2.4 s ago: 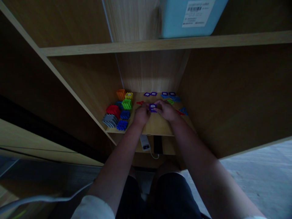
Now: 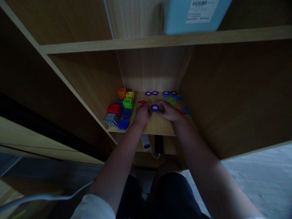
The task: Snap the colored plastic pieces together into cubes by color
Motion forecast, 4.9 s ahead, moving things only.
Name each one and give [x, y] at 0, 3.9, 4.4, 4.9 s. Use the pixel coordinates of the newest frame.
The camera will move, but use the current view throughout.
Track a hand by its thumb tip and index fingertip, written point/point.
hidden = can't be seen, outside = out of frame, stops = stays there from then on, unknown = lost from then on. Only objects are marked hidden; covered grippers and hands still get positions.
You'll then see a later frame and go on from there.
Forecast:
purple square tile: [155, 93] [150, 97] [152, 95] [153, 93]
right hand: [157, 112]/[156, 106] [151, 100]/[149, 97] unknown

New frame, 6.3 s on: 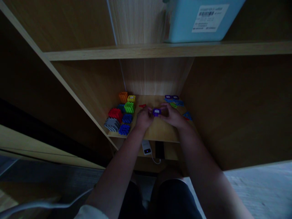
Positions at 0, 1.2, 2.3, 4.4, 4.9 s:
purple square tile: [168, 97] [168, 97] [168, 97] [152, 100] hidden
right hand: [159, 116]/[160, 105] [159, 116]/[160, 106] [161, 116]/[160, 107] [153, 100]/[152, 100] unknown

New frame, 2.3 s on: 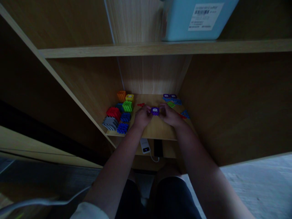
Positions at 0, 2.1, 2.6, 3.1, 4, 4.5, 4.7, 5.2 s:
purple square tile: [166, 96] [150, 99] hidden hidden [151, 102] [151, 102] [151, 103] [156, 103]
purple square tile: [173, 96] hidden hidden hidden [159, 102] [155, 99] [151, 101] [157, 102]
right hand: [159, 115]/[158, 105] [152, 99]/[150, 99] unknown

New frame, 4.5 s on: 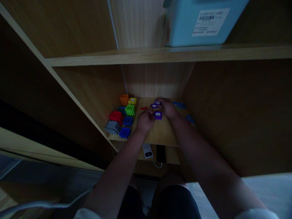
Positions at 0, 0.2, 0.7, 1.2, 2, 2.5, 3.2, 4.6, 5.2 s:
purple square tile: [154, 106] [154, 107] [159, 107] [160, 106] [161, 104] [158, 112] hidden hidden hidden
purple square tile: [158, 102] [154, 105] [160, 105] [160, 104] [162, 103] [158, 111] hidden hidden hidden
right hand: [158, 105]/[156, 103] [156, 107]/[153, 107] [163, 108]/[159, 107] [161, 108]/[160, 106] [162, 107]/[160, 104] [161, 116]/[159, 111] [160, 117]/[158, 112] [164, 118]/[161, 110] [163, 117]/[161, 111]

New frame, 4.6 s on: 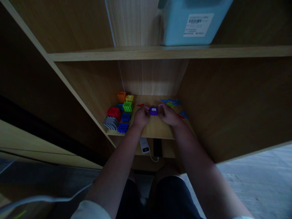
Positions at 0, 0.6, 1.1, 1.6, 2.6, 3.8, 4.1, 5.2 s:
stack of purple square tiles: [154, 111] [154, 111] [154, 111] [154, 110] [154, 110] [154, 110] [154, 111] [141, 115]
left hand: [148, 113]/[149, 110] [147, 112]/[147, 110] [145, 111]/[144, 109] [146, 111]/[144, 109] [148, 110]/[144, 109] [148, 108]/[145, 108] [145, 108]/[144, 108] [159, 130]/[159, 132]
right hand: [160, 114]/[157, 107] [159, 113]/[157, 108] [161, 110]/[163, 108] [161, 110]/[162, 108] [161, 109]/[162, 109] [161, 107]/[162, 107] [165, 107]/[163, 105] [144, 116]/[142, 109]

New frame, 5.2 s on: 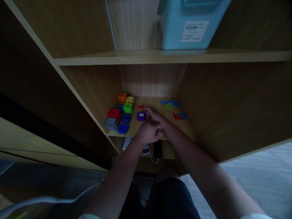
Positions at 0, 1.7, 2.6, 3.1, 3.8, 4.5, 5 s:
green square tile: [169, 106] [159, 108] [155, 110] [152, 111] [128, 102] [128, 105] [128, 105]
left hand: [159, 131]/[159, 133] [158, 128]/[158, 129] [157, 127]/[158, 129] [157, 128]/[157, 129] [159, 132]/[159, 130] [161, 132]/[161, 125] [161, 131]/[161, 126]
right hand: [144, 118]/[142, 110] [160, 110]/[162, 106] unknown

